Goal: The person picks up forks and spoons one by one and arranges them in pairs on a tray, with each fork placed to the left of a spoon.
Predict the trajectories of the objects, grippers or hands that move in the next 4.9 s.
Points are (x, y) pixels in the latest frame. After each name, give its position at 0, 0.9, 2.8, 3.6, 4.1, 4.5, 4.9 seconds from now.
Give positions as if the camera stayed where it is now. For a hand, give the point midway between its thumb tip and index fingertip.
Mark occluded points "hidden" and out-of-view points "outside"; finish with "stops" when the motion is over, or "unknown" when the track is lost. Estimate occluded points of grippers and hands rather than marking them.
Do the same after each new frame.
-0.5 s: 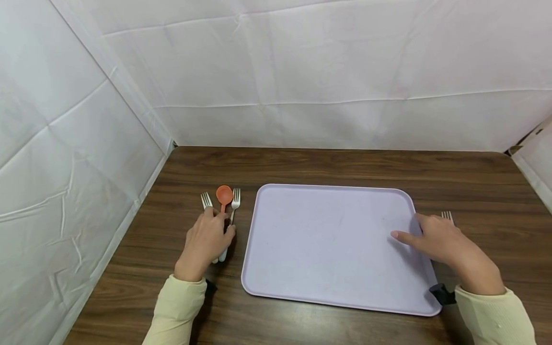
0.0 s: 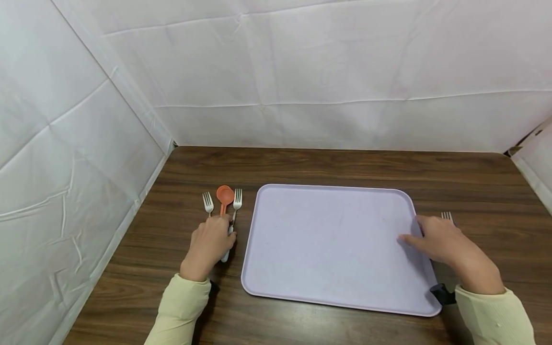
fork with light blue handle: (232, 224) (240, 225) (259, 231) stops
left hand: (237, 229) (242, 229) (261, 234) (260, 232) (255, 220) (249, 219) (242, 221)
right hand: (405, 232) (416, 227) stops

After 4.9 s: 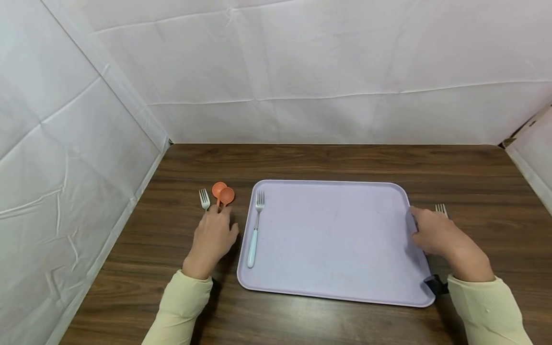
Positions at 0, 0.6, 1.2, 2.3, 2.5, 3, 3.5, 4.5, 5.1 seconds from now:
orange plastic spoon: (220, 220) (221, 221) (222, 222) (230, 221) (231, 221) (236, 222) (242, 222) (254, 224) (259, 225)
left hand: (237, 217) (231, 217) (229, 219) (239, 216) (240, 215) (245, 215) (250, 219) (262, 218) (266, 220)

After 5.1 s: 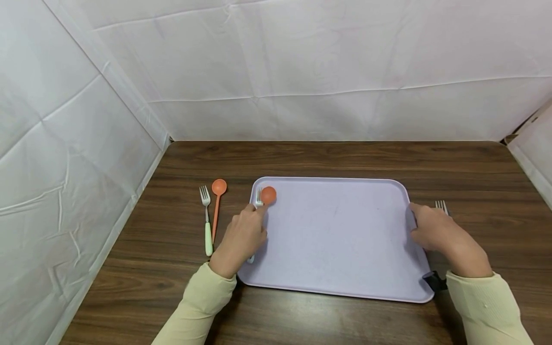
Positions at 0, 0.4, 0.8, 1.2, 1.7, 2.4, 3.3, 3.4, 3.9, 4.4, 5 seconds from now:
orange plastic spoon: (259, 222) (265, 225) (266, 225) (266, 225) (268, 224) stops
left hand: (266, 217) (268, 221) (270, 221) (271, 228) (271, 238) (275, 235) (263, 218) (261, 217) (251, 213) (243, 212) (237, 211)

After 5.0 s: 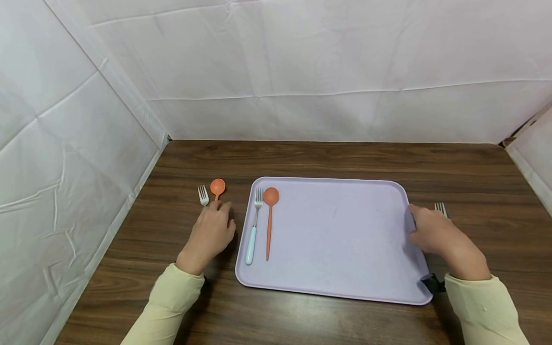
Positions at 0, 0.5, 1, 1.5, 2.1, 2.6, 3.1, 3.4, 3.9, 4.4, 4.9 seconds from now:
fork with light green handle: (205, 221) (205, 221) (206, 221) (205, 222) (206, 222) (209, 221) (221, 222) (228, 222) (238, 222) (244, 222) (250, 222)
left hand: (235, 211) (234, 211) (227, 214) (225, 214) (215, 221) (218, 220) (229, 217) (235, 218) (244, 216) (250, 217) (255, 219)

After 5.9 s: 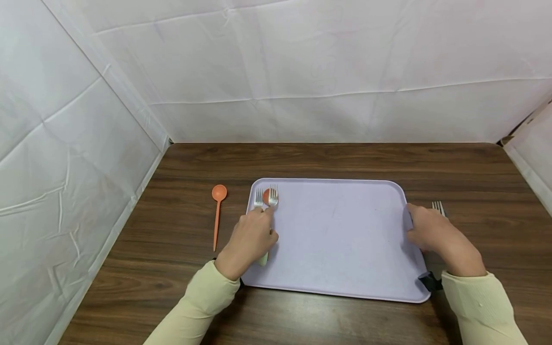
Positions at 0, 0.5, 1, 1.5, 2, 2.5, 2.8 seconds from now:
fork with light green handle: (269, 225) (279, 225) (287, 228) (297, 230) (305, 232) (306, 233) hidden
left hand: (273, 221) (282, 220) (290, 225) (300, 231) (307, 234) (308, 233) unknown

